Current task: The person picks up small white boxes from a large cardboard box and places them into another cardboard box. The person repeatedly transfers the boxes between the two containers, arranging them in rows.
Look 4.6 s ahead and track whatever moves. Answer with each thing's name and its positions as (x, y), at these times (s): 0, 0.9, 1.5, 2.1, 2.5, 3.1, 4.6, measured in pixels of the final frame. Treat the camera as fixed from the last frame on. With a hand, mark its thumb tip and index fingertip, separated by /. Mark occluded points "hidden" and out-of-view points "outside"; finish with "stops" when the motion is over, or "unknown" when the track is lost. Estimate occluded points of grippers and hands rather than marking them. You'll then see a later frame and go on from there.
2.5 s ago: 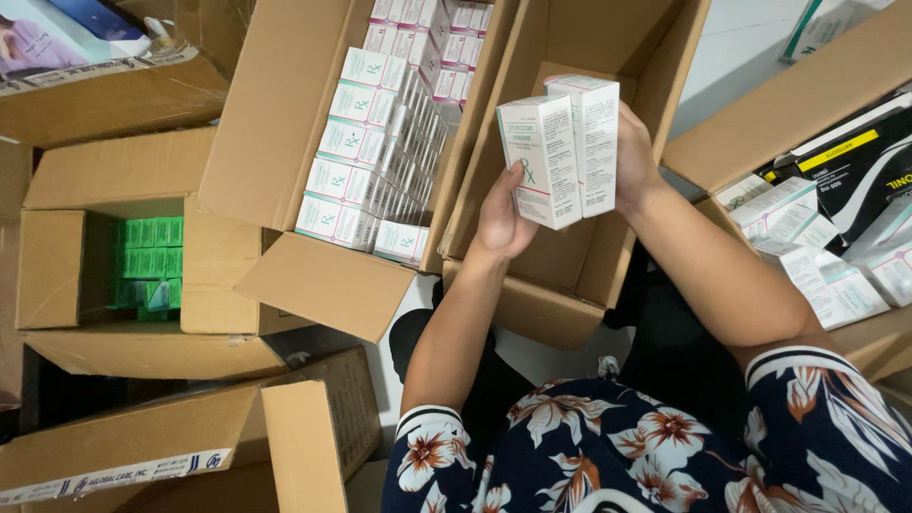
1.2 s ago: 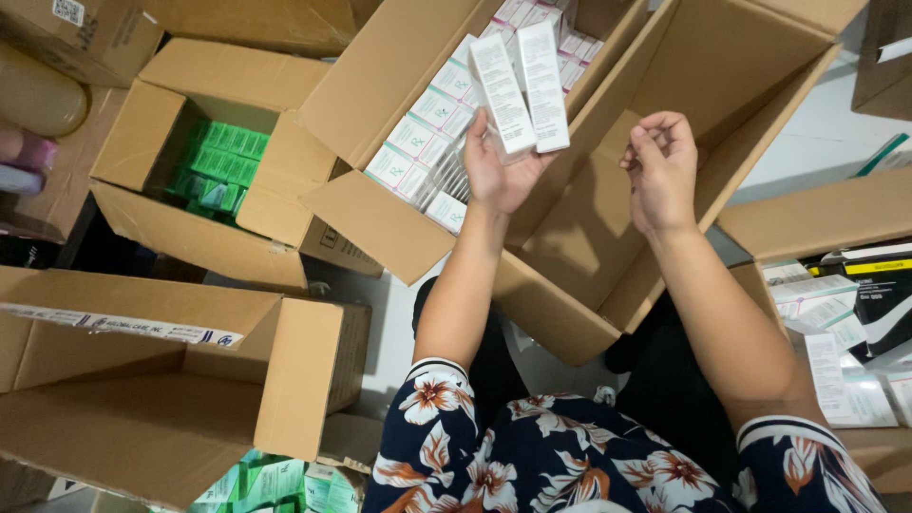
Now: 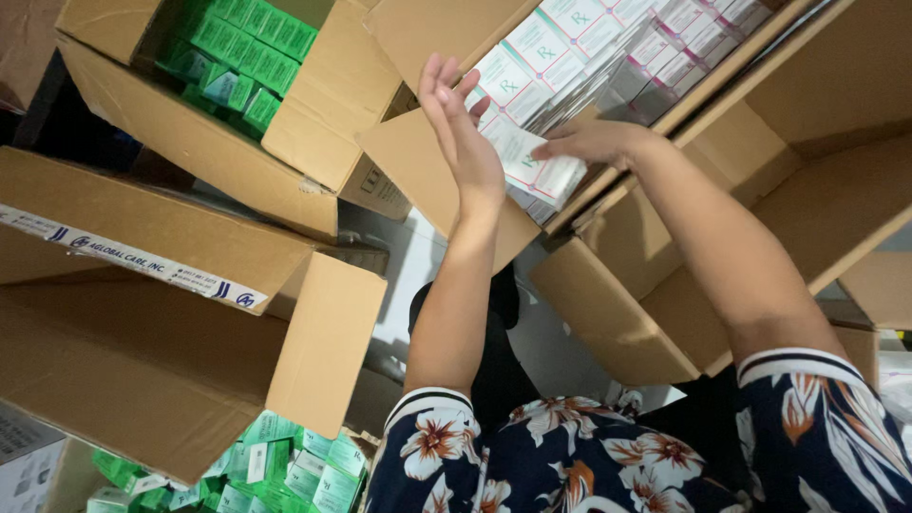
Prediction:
pair of white Rx medicine boxes: (539, 165) (545, 204) stops
pair of white Rx medicine boxes: hidden hidden (891, 368) outside outside (784, 177) (835, 200)
left hand: (441, 90)/(436, 56) (550, 91)/(544, 59) (804, 214)/(812, 197) (853, 266)/(863, 251) (908, 358)/outside (718, 166)/(766, 142) (754, 168)/(836, 154)
right hand: (533, 158)/(539, 151) (628, 182)/(631, 120) outside outside outside (898, 199)/(830, 164) outside/(903, 203)

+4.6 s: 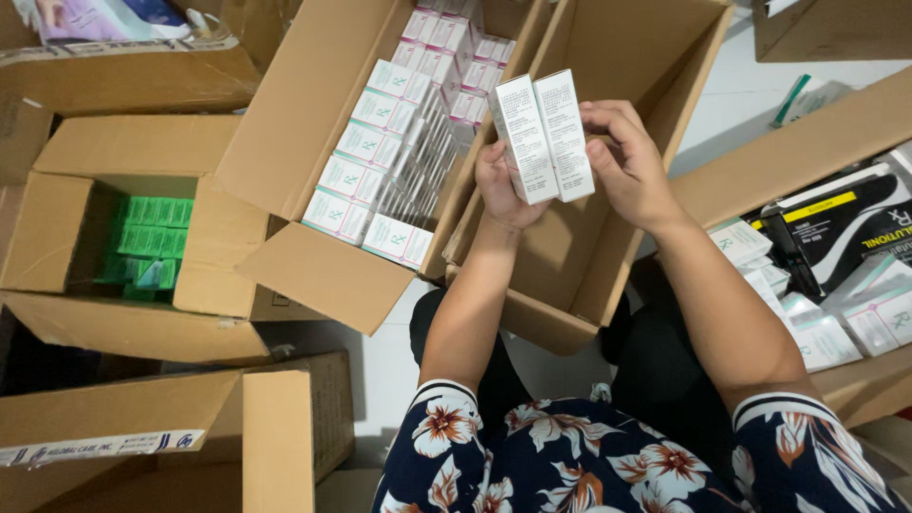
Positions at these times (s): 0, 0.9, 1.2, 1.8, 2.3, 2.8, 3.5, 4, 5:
pair of white Rx medicine boxes: (543, 138) (419, 150) (434, 175) (441, 197) (449, 218) (455, 217) hidden hidden hidden
pair of white Rx medicine boxes: hidden hidden hidden hidden hidden hidden (827, 232) (872, 258) (719, 139)
left hand: (497, 140)/(544, 107) (363, 167)/(326, 141) (321, 191)/(310, 168) (302, 193)/(313, 179) (313, 194)/(324, 181) (328, 192)/(332, 173) (552, 204)/(534, 155) (625, 201)/(615, 163) (652, 203)/(627, 133)
right hand: (590, 141)/(577, 120) (431, 155)/(414, 111) (425, 175)/(432, 166) (431, 195)/(448, 203) (432, 212)/(443, 218) (436, 207)/(438, 208) (623, 165)/(618, 136) (852, 228)/(901, 224) (653, 134)/(678, 80)

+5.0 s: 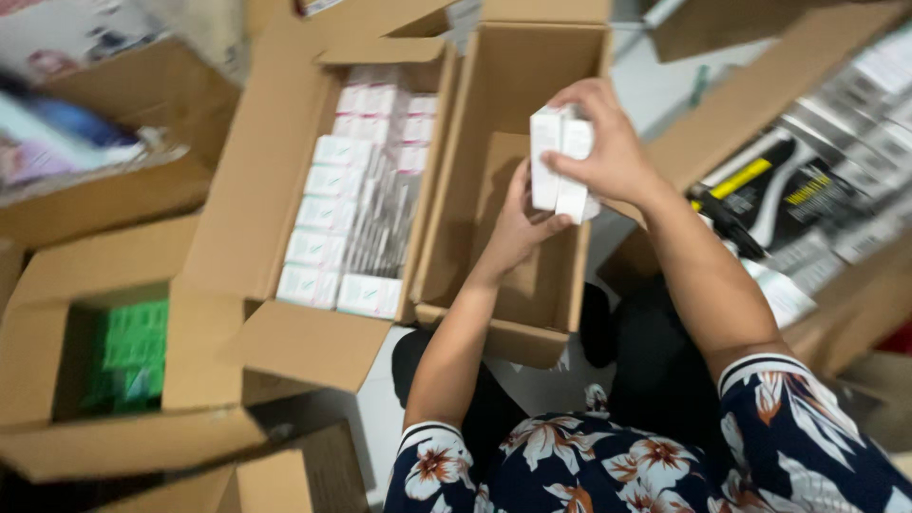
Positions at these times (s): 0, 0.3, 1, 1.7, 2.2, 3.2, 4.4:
pair of white Rx medicine boxes: (561, 162) (508, 174) (525, 161) (477, 159) (417, 187) (435, 171) (392, 243)
left hand: (567, 218)/(538, 157) (544, 220)/(501, 156) (512, 186)/(490, 155) (450, 174)/(488, 158) (426, 184)/(454, 170) (478, 179)/(442, 152) (402, 293)/(390, 279)
right hand: (552, 156)/(560, 106) (511, 163)/(510, 117) (528, 143)/(539, 106) (515, 158)/(500, 124) (484, 183)/(467, 151) (483, 173)/(485, 133) (410, 246)/(422, 251)

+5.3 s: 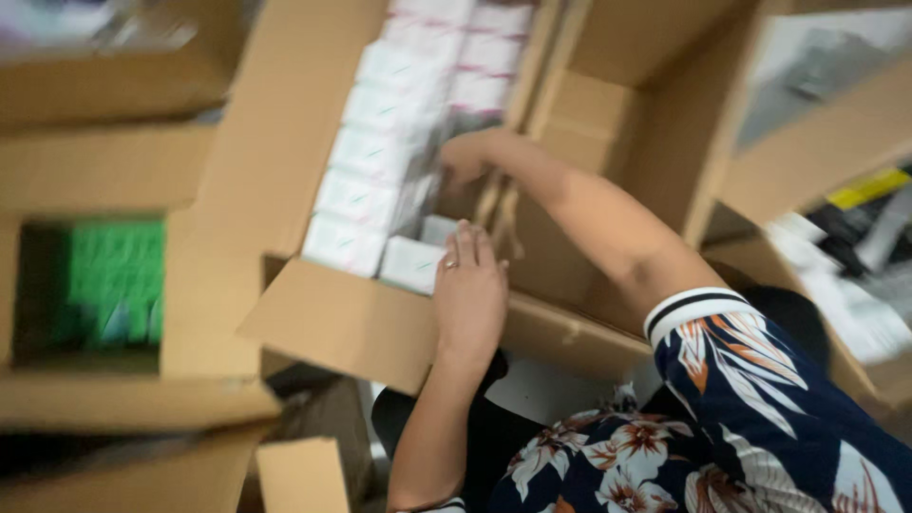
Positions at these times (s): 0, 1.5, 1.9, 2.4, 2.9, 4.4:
white Rx medicine box: hidden (795, 266) (699, 248) (669, 219) (674, 217) (568, 178)
white Rx medicine box: hidden hidden outside (793, 318) (839, 311) (698, 199)
left hand: (500, 264)/(477, 230) (680, 255)/(679, 222) (690, 251)/(671, 214) (683, 227)/(660, 194) (691, 226)/(668, 191) (564, 188)/(561, 164)
right hand: (444, 188)/(437, 179) (791, 267)/(800, 230) (748, 271)/(769, 217) (764, 299)/(787, 271) (822, 316)/(839, 263) (674, 138)/(687, 99)

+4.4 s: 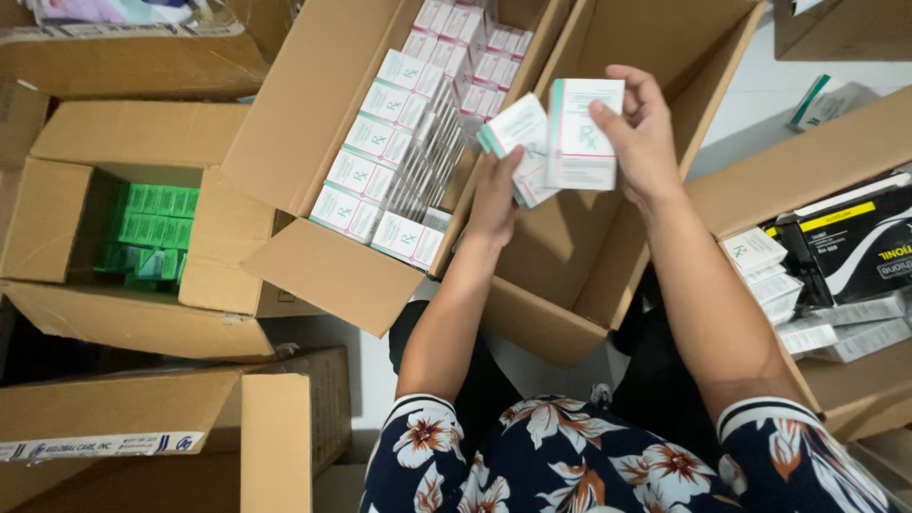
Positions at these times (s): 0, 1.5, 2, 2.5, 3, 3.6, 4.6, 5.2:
white Rx medicine box: (524, 148) (502, 168) (495, 172) (492, 175) (493, 174) (493, 175) (493, 174) (472, 162)
white Rx medicine box: (493, 143) (539, 132) (534, 138) (531, 142) (532, 139) (531, 140) (530, 139) (500, 124)
white Rx medicine box: (584, 134) (577, 121) (574, 128) (573, 131) (572, 129) (573, 130) (572, 127) (530, 114)
left hand: (517, 153)/(523, 139) (475, 160)/(513, 126) (466, 163)/(504, 132) (462, 164)/(502, 135) (463, 163)/(502, 133) (465, 165)/(506, 133) (464, 163)/(505, 131) (445, 159)/(477, 127)
right hand: (596, 106)/(609, 76) (593, 118)/(583, 76) (596, 136)/(583, 87) (597, 148)/(584, 89) (595, 148)/(582, 89) (595, 148)/(582, 90) (595, 148)/(582, 89) (554, 133)/(542, 87)

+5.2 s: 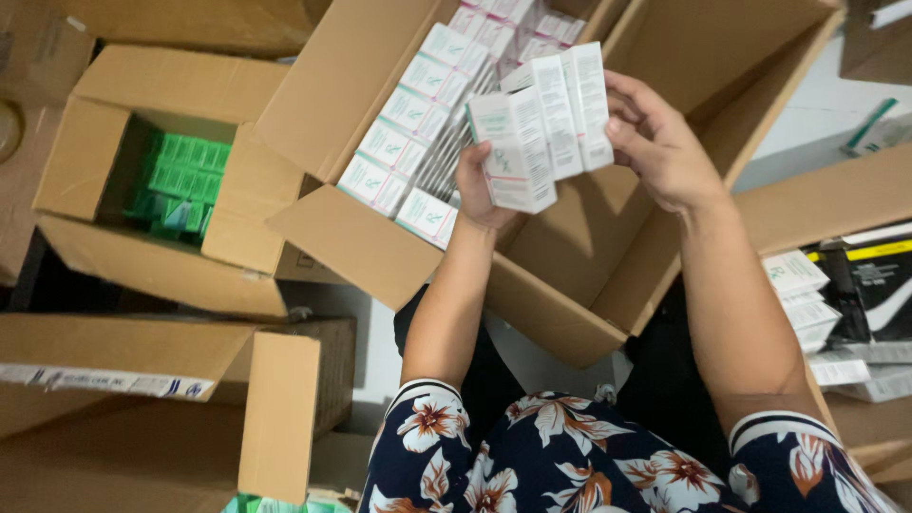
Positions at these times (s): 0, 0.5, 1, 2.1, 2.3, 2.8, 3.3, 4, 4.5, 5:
white Rx medicine box: (512, 151) (427, 138) (432, 142) (362, 178) (368, 173) (391, 153) (480, 157) hidden hidden hidden
white Rx medicine box: (551, 114) (450, 86) (426, 84) (375, 148) (381, 145) (395, 112) stops
white Rx medicine box: (587, 105) (461, 83) (447, 90) (481, 221) (487, 216) (444, 191) stops
left hand: (486, 145)/(522, 116) (405, 137)/(434, 115) (411, 140)/(433, 121) (341, 175)/(366, 161) (345, 171)/(370, 156) (379, 151)/(377, 136) (373, 144)/(377, 139) (366, 145)/(376, 144) (381, 144)/(388, 131) (520, 159)/(528, 144)
right hand: (605, 129)/(598, 80) (460, 123)/(456, 73) (451, 125)/(440, 76) (477, 216)/(490, 210) (476, 214)/(488, 210) (426, 123)/(423, 139) (482, 156)/(478, 145) (487, 180)/(493, 171) (476, 159)/(483, 148) (792, 202)/(800, 186)

